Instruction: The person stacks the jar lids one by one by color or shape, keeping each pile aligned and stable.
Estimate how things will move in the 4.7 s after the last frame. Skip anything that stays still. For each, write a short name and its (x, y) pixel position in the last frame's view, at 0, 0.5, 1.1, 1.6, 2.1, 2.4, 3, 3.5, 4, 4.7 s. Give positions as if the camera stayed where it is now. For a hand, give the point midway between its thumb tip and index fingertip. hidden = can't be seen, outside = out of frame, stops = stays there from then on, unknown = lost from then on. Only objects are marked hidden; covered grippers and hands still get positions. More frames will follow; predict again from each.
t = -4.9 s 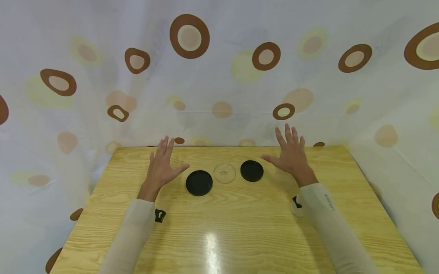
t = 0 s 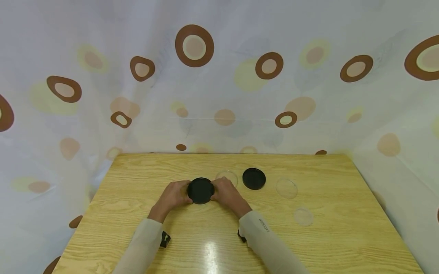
large black jar lid: (201, 190) (201, 191) (203, 194) (206, 201) (207, 207) (209, 212) (210, 216) (211, 216) (215, 219) (215, 219)
left hand: (198, 189) (199, 190) (200, 193) (203, 200) (204, 206) (205, 210) (207, 214) (207, 214) (206, 211) (214, 205)
right hand: (216, 189) (217, 188) (218, 192) (221, 198) (223, 204) (224, 208) (225, 214) (226, 214) (230, 211) (243, 205)

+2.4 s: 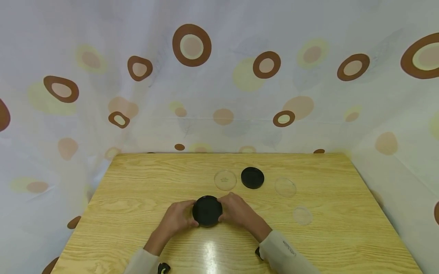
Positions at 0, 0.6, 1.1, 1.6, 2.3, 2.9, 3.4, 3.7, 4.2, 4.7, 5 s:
large black jar lid: (207, 211) (209, 215) (209, 215) (215, 218) stops
left hand: (204, 209) (206, 214) (205, 214) (205, 210) (213, 204) (223, 196) (229, 193) (232, 189) (237, 187) (243, 183) (244, 180)
right hand: (223, 208) (224, 213) (225, 213) (229, 210) (242, 204) (252, 196) (261, 191) (265, 187) (269, 183) (270, 180) (269, 178)

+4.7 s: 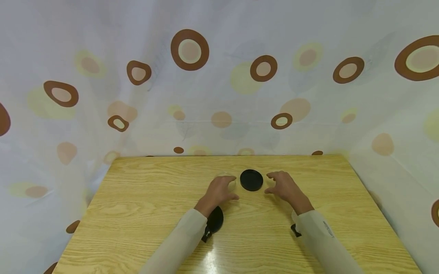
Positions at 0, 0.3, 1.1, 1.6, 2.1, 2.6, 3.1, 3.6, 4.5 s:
smaller black jar lid: (251, 180) (251, 180) (251, 180) (251, 180) (251, 180) (252, 180) (251, 179) (250, 178) (242, 184)
left hand: (242, 185) (243, 182) (246, 179) (248, 183) (249, 183) (249, 179) (248, 178) (247, 177) (239, 183)
right hand: (268, 181) (268, 180) (266, 179) (265, 179) (263, 183) (262, 181) (262, 179) (261, 180) (254, 185)

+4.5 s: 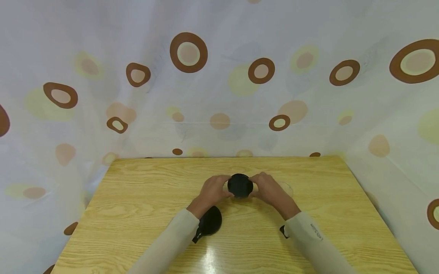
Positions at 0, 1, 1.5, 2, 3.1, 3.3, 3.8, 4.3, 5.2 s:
smaller black jar lid: (240, 185) (225, 196) (216, 201) (211, 208) (206, 217) stops
left hand: (238, 184) (223, 194) (214, 200) (209, 208) (204, 217) (204, 217) (204, 217) (207, 214) (215, 206)
right hand: (252, 186) (238, 195) (230, 200) (225, 207) (220, 217) (221, 218) (222, 217) (227, 211) (241, 199)

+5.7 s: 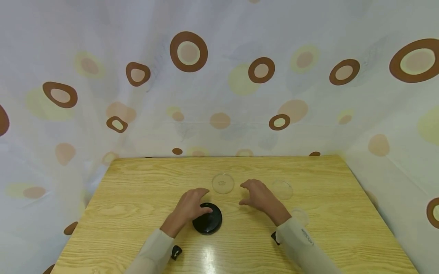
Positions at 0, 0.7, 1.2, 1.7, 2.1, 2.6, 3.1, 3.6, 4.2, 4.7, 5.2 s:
large clear jar lid: (223, 183) (223, 183) (223, 183) (223, 183) (223, 183) (224, 183) (224, 184) (227, 186) (229, 191) (232, 195) (236, 200)
left hand: (216, 198) (218, 188) (218, 184) (220, 182) (221, 183) (222, 183) (223, 183) (225, 185) (228, 190) (231, 192) (234, 196)
right hand: (245, 192) (243, 184) (241, 182) (238, 182) (236, 184) (235, 185) (235, 184) (238, 184) (241, 189) (245, 193) (249, 198)

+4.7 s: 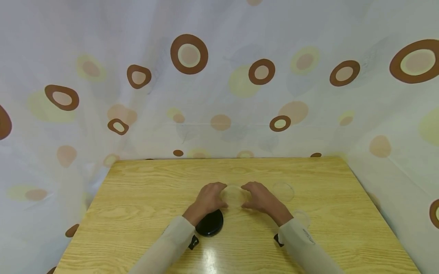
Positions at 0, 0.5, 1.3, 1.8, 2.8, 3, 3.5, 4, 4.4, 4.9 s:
large clear jar lid: (233, 196) (237, 201) (242, 212) (244, 218) (245, 220) stops
left hand: (232, 194) (235, 198) (238, 210) (240, 217) (241, 220) (241, 220) (245, 211) (253, 207) (258, 202) (261, 197)
right hand: (246, 194) (250, 199) (254, 209) (256, 215) (258, 218) (259, 217) (266, 214) (274, 210) (278, 205) (285, 200)

